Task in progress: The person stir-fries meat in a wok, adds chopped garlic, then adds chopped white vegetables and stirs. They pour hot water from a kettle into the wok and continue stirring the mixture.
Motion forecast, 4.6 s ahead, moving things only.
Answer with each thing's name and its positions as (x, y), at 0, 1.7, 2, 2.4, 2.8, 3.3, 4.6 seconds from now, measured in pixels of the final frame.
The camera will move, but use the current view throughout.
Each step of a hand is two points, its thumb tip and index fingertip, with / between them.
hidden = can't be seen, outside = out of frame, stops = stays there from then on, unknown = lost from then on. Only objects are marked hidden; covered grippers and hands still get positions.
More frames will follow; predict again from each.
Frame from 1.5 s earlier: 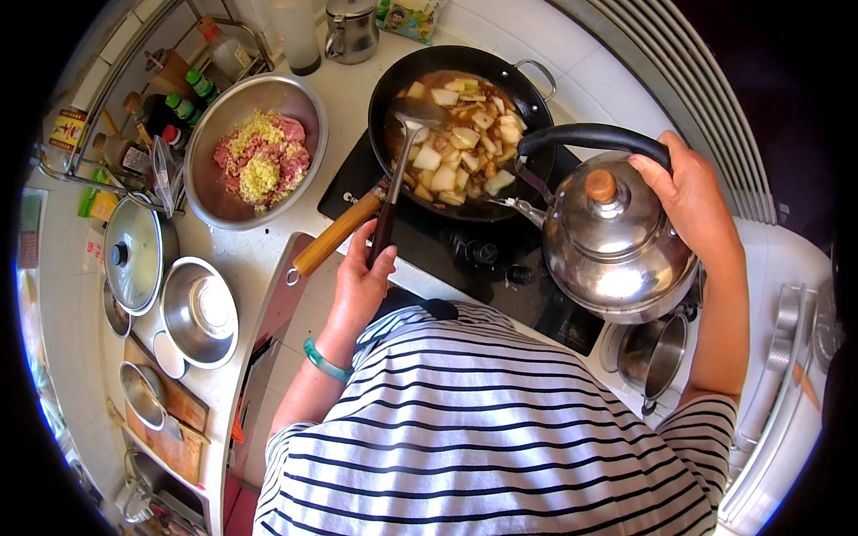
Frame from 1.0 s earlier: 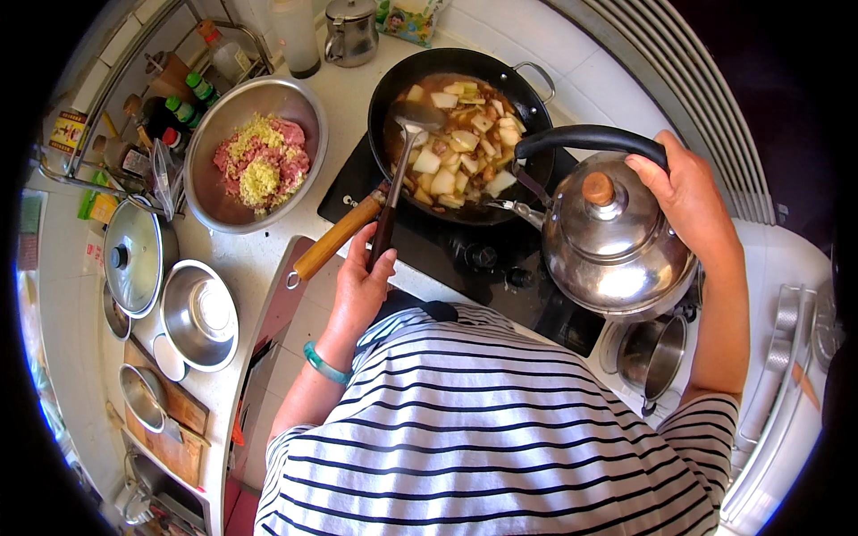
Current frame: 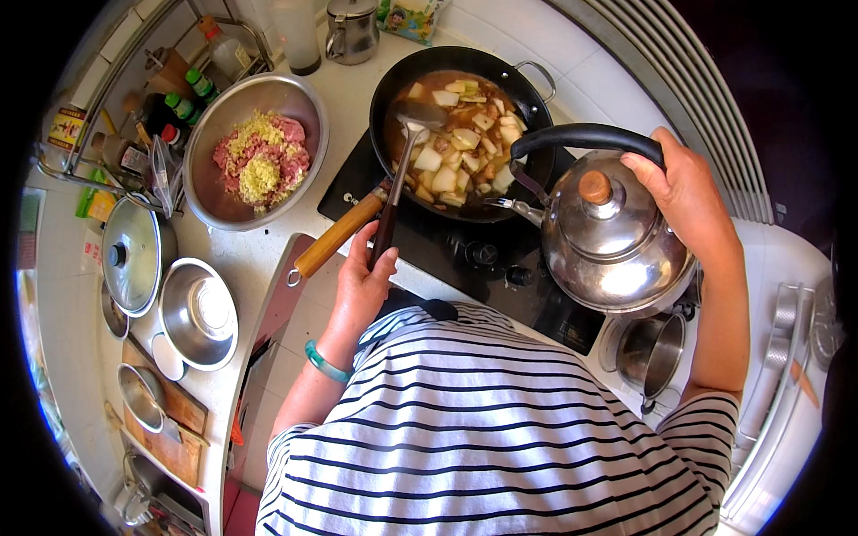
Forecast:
right hand: (623, 156)/(654, 168) (617, 153)/(652, 163) (614, 153)/(650, 164) (611, 151)/(648, 162) (610, 153)/(647, 161) (609, 150)/(646, 159) (601, 147)/(639, 151)

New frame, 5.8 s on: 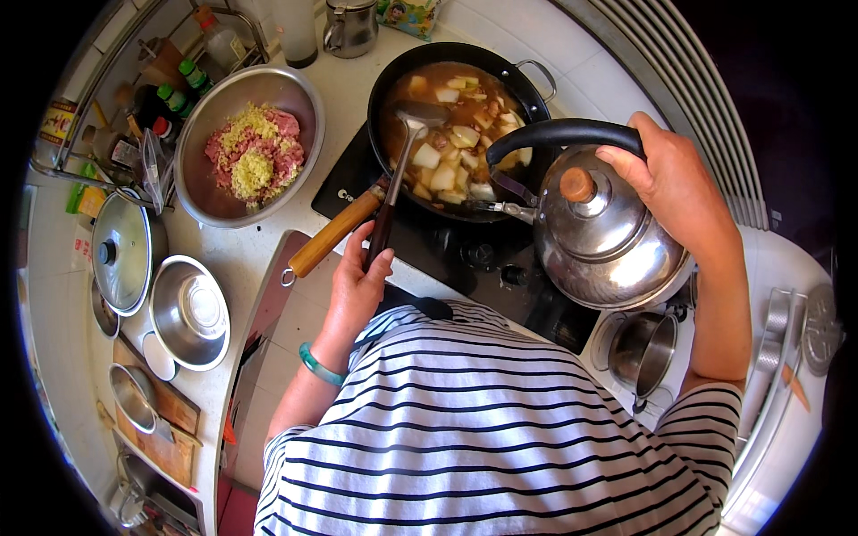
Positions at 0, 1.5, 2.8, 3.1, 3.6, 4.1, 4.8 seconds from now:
steel kettle with black handle and wooden knob: (609, 228) (609, 225) (607, 222) (606, 223) (607, 224) (605, 230) (630, 240)
metal spatula with dark handle: (395, 184) (395, 184) (396, 183) (396, 183) (395, 183) (392, 190) (415, 190)
left hand: (390, 252)/(372, 224) (391, 252)/(374, 224) (392, 252)/(373, 225) (391, 252)/(373, 224) (391, 252)/(373, 224) (387, 256)/(376, 232) (404, 262)/(393, 240)
right hand: (601, 152)/(641, 157) (596, 154)/(636, 157) (588, 153)/(624, 153) (588, 152)/(624, 153) (599, 156)/(637, 159) (644, 170)/(664, 183) (713, 244)/(709, 239)

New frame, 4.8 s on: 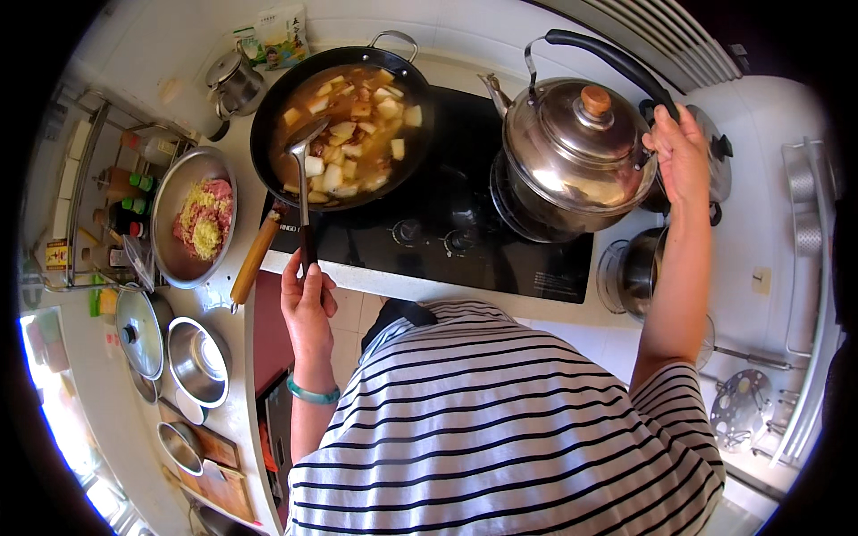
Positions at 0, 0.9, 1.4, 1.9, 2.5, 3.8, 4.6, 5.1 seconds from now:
steel kettle with black handle and wooden knob: (576, 155) (567, 170) stops
metal spatula with dark handle: (303, 201) (326, 199) (345, 204) (362, 199) (379, 181) (450, 191) (428, 152) (405, 161)
left hand: (311, 265)/(305, 250) (334, 266)/(327, 248) (362, 262)/(350, 236) (382, 289)/(382, 253) (273, 271)/(259, 251) (279, 275)/(266, 251) (294, 286)/(277, 259) (304, 287)/(286, 262)
right hand: (659, 110)/(655, 107) (663, 172)/(659, 179) (613, 176)/(609, 150) (392, 247)/(400, 218) (424, 237)/(422, 197) (522, 256)/(517, 218) (498, 203)/(490, 175) (465, 208)/(458, 181)

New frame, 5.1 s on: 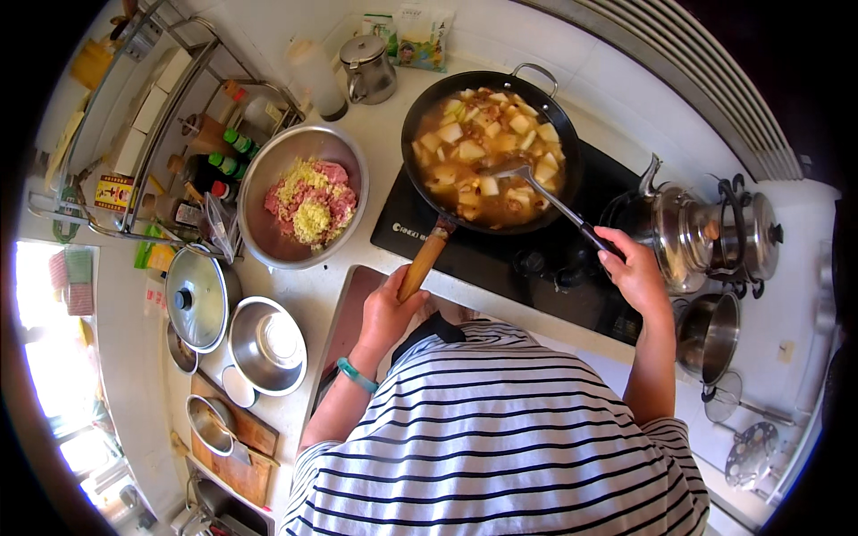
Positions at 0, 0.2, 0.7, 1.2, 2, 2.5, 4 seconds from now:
metal spatula with dark handle: (556, 202) (569, 187) (539, 183) (528, 171) (558, 195) (523, 194) (566, 183)
left hand: (425, 295)/(407, 266) (425, 294)/(406, 266) (409, 292)/(391, 268) (398, 285)/(380, 265) (379, 279)/(366, 263) (376, 293)/(363, 278) (376, 295)/(362, 281)
right hand: (601, 257)/(598, 232) (610, 245)/(609, 221) (577, 236)/(577, 212) (559, 219)/(559, 196) (590, 239)/(571, 237) (552, 217)/(545, 227) (587, 250)/(593, 239)

